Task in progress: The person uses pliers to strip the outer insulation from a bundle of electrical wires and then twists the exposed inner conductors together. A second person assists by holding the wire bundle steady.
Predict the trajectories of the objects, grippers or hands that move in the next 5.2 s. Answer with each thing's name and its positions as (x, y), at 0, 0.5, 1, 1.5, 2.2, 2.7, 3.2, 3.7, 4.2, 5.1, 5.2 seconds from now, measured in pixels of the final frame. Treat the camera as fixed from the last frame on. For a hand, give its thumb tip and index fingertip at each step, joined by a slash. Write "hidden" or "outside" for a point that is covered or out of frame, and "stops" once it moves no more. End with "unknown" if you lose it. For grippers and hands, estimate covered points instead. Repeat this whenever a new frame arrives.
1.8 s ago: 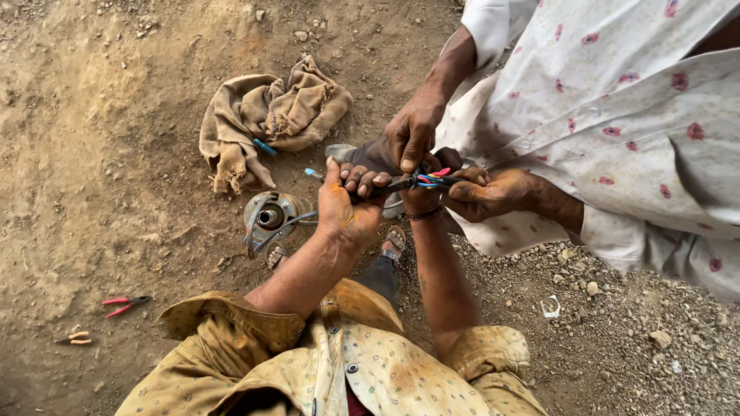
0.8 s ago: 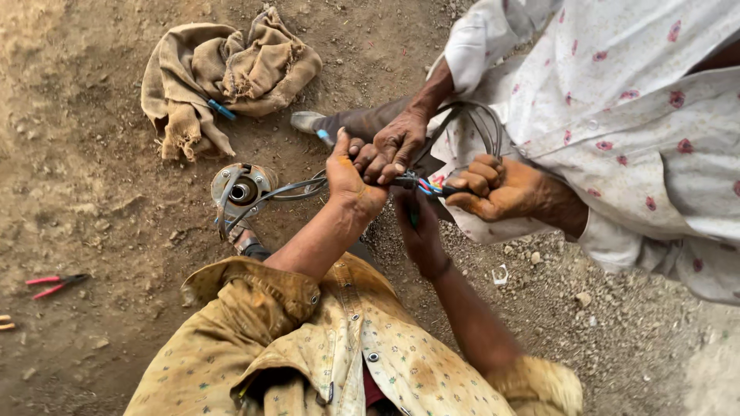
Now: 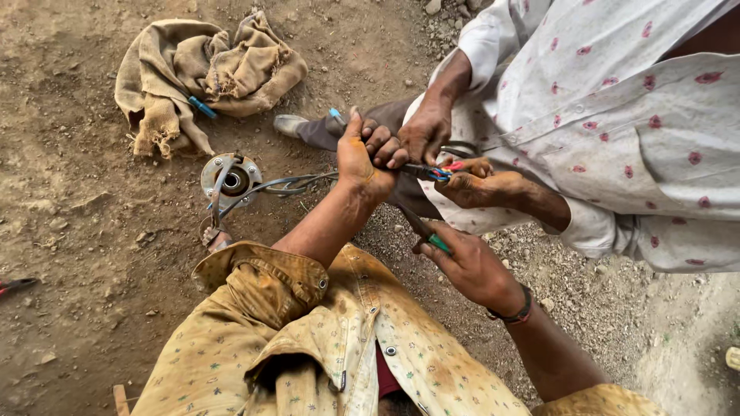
green-handled pliers: (430, 236) (452, 239) (455, 255) (452, 224) (447, 254) (433, 252) (421, 250) (444, 253) (498, 215) (488, 205) (496, 207)
electrical cable with black sheath and colored wires: (416, 170) (407, 168) (407, 178) (421, 162) (414, 160) (397, 169) (396, 185) (446, 189) (423, 171) (444, 157) (447, 158)
left hand: (351, 109)/(366, 132) (340, 116)/(356, 135) (308, 107)/(330, 126) (386, 143)/(402, 162) (394, 192)/(384, 170) (351, 121)/(367, 134) (357, 115)/(351, 157) (399, 205)/(377, 207) (264, 106)/(334, 152) outside/(379, 86) outside/(387, 85)
right hand: (426, 249)/(421, 231) (451, 250)/(441, 239) (458, 269)/(446, 254) (456, 239)/(438, 224) (447, 266)/(435, 257) (435, 264)/(426, 262) (421, 258)/(402, 246) (444, 266)/(426, 249) (493, 243)/(475, 200) (500, 235)/(477, 181) (503, 233)/(479, 180)

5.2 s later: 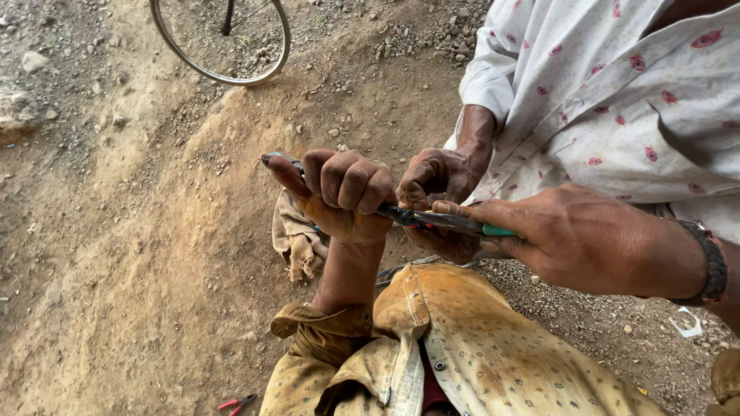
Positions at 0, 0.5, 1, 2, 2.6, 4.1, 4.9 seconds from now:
green-handled pliers: (474, 228) (473, 238) (468, 245) (451, 238) (441, 217) (416, 218) (428, 218)
electrical cable with black sheath and colored wires: (395, 213) (407, 216) (411, 217) (414, 191) (417, 177) (382, 194) (381, 208)
left hand: (264, 157)/(318, 191) (297, 148)/(343, 187) (308, 145)/(352, 190) (322, 135)/(349, 168) (328, 192)/(360, 221) (319, 257)/(364, 276) (280, 211)/(319, 241)
right hand: (489, 249)/(450, 210) (486, 262)/(456, 229) (473, 259)/(453, 237) (452, 239)/(437, 248) (456, 206)/(429, 221) (432, 199)/(407, 219) (426, 235)/(419, 205)

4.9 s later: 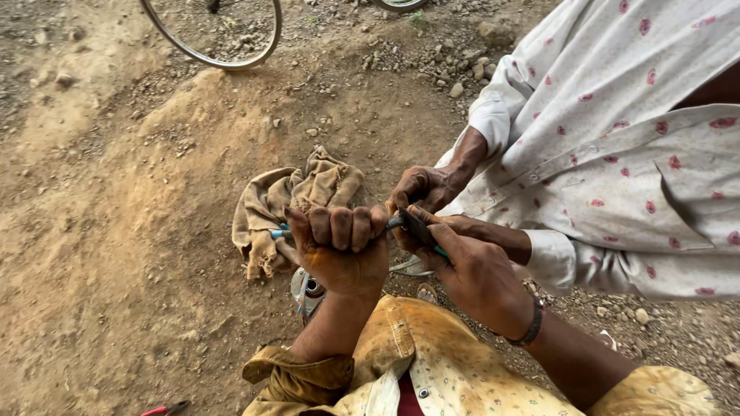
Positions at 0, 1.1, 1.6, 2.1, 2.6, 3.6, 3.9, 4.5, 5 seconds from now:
green-handled pliers: (429, 239) (409, 255) (452, 365) (443, 309) (443, 300) (463, 308) (466, 307) (451, 283) (455, 275)
electrical cable with black sheath and colored wires: (391, 222) (409, 196) (403, 168) (410, 188) (415, 224) (424, 225) (415, 230) stops
left hand: (287, 208)/(322, 245) (347, 129)/(373, 152) (322, 114)/(343, 133) (340, 137)/(363, 157) (410, 271)/(416, 264) (387, 173)/(417, 173) (374, 179)/(401, 170) (363, 179)/(382, 182) (362, 186)/(381, 184)
right hand: (424, 255)/(423, 225) (412, 247)/(411, 261) (434, 361)/(431, 365) (434, 324)/(431, 307) (436, 313)/(440, 306) (459, 320)/(444, 295) (464, 315)/(450, 293) (448, 293)/(447, 277) (455, 290)/(443, 251)

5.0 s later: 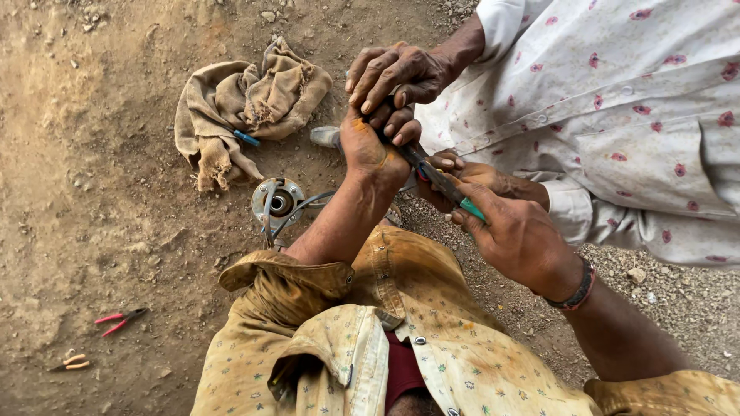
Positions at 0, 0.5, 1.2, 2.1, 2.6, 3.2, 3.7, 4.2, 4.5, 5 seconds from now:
green-handled pliers: (459, 199) (449, 188) (453, 190) (458, 180) (451, 186) (476, 160) (480, 156) (481, 169) (463, 186) (447, 187)
electrical cable with black sheath and colored wires: (409, 153) (405, 156) (408, 145) (427, 131) (416, 134) (445, 110) (450, 119) (436, 135) (427, 143) (419, 135)
left hand: (352, 89)/(377, 88) (348, 94)/(375, 83) (360, 68)/(377, 51) (369, 48)/(386, 45) (358, 64)/(390, 70) (371, 83)/(391, 80) (373, 99)/(404, 100) (370, 85)/(401, 89) (367, 75)/(378, 100) (355, 65)/(375, 81)
right hand: (456, 216)/(449, 172) (472, 208)/(454, 176) (450, 201)/(439, 183) (455, 188)/(446, 180) (449, 178)/(432, 188) (503, 152)/(462, 176) (497, 148)/(479, 175) (484, 157)/(497, 187) (467, 177)/(479, 212) (464, 176)/(452, 210)

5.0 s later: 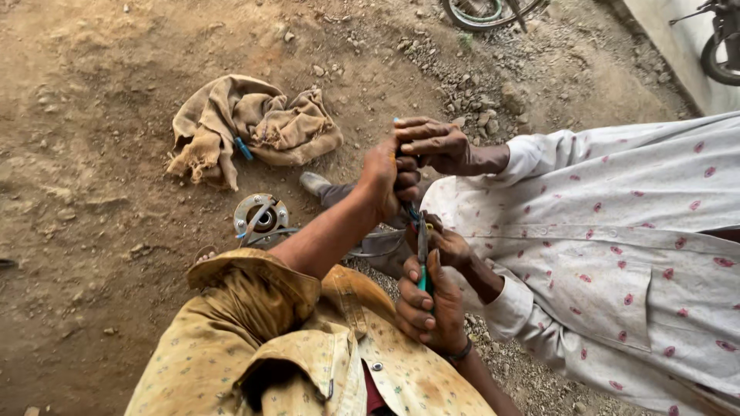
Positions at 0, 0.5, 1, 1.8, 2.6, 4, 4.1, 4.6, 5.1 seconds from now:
green-handled pliers: (422, 259) (460, 323) (414, 285) (450, 265) (435, 255) (443, 253) (442, 251) (428, 255) (433, 257)
electrical cable with black sheath and colored wires: (410, 211) (418, 193) (409, 219) (405, 216) (402, 220) (409, 213) (407, 212) (402, 211) (408, 199)
left hand: (397, 134)/(406, 154) (405, 110)/(413, 131) (407, 137)/(414, 160) (390, 136)/(401, 156) (387, 145)/(398, 166) (390, 150)/(405, 169) (391, 148)/(406, 167) (397, 148)/(409, 172) (404, 112)/(411, 122)
right hand: (438, 257)/(418, 278) (463, 307)/(444, 310) (406, 296)/(405, 281) (437, 271)/(441, 252) (432, 267)/(435, 248) (444, 266)/(448, 262) (441, 265)/(446, 259) (422, 263)/(423, 247) (425, 267)/(424, 237)

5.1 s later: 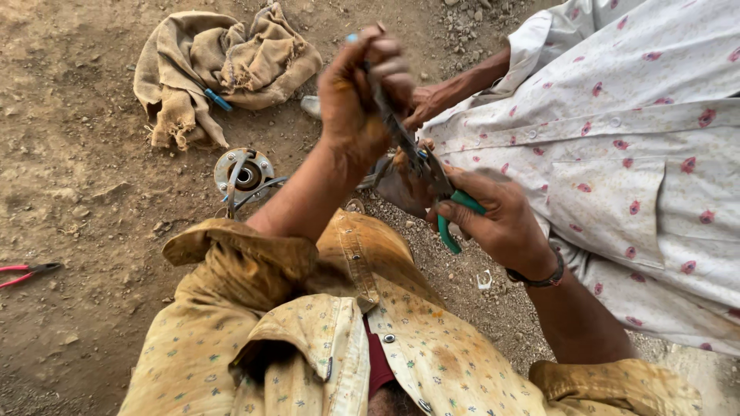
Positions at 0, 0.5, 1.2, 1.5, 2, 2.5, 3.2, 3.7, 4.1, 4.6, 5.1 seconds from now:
green-handled pliers: (446, 196) (451, 188) (456, 196) (456, 196) (452, 193) (435, 208) (390, 219) (384, 219) (415, 196) (409, 207) (439, 207)
electrical cable with black sheath and colored wires: (401, 136) (406, 143) (412, 147) (413, 150) (413, 143) (441, 148) (417, 171) (406, 152) (439, 145) stops
left hand: (365, 22)/(377, 36) (364, 16)/(375, 53) (389, 19)/(391, 60) (392, 17)/(395, 63) (378, 22)/(389, 61) (394, 28)/(403, 69) (312, 94)/(328, 125) (314, 77)/(333, 105) (358, 155)/(322, 108) (386, 173)/(384, 166) (355, 127)/(359, 140)
right hand: (440, 211)/(431, 177) (459, 203)/(461, 174) (446, 214)/(444, 185) (452, 209)/(446, 185) (436, 211)/(443, 186) (437, 210)/(411, 206) (385, 233)/(378, 227) (380, 237)/(365, 219) (408, 215)/(406, 196) (402, 219)/(404, 202) (435, 220)/(433, 207)

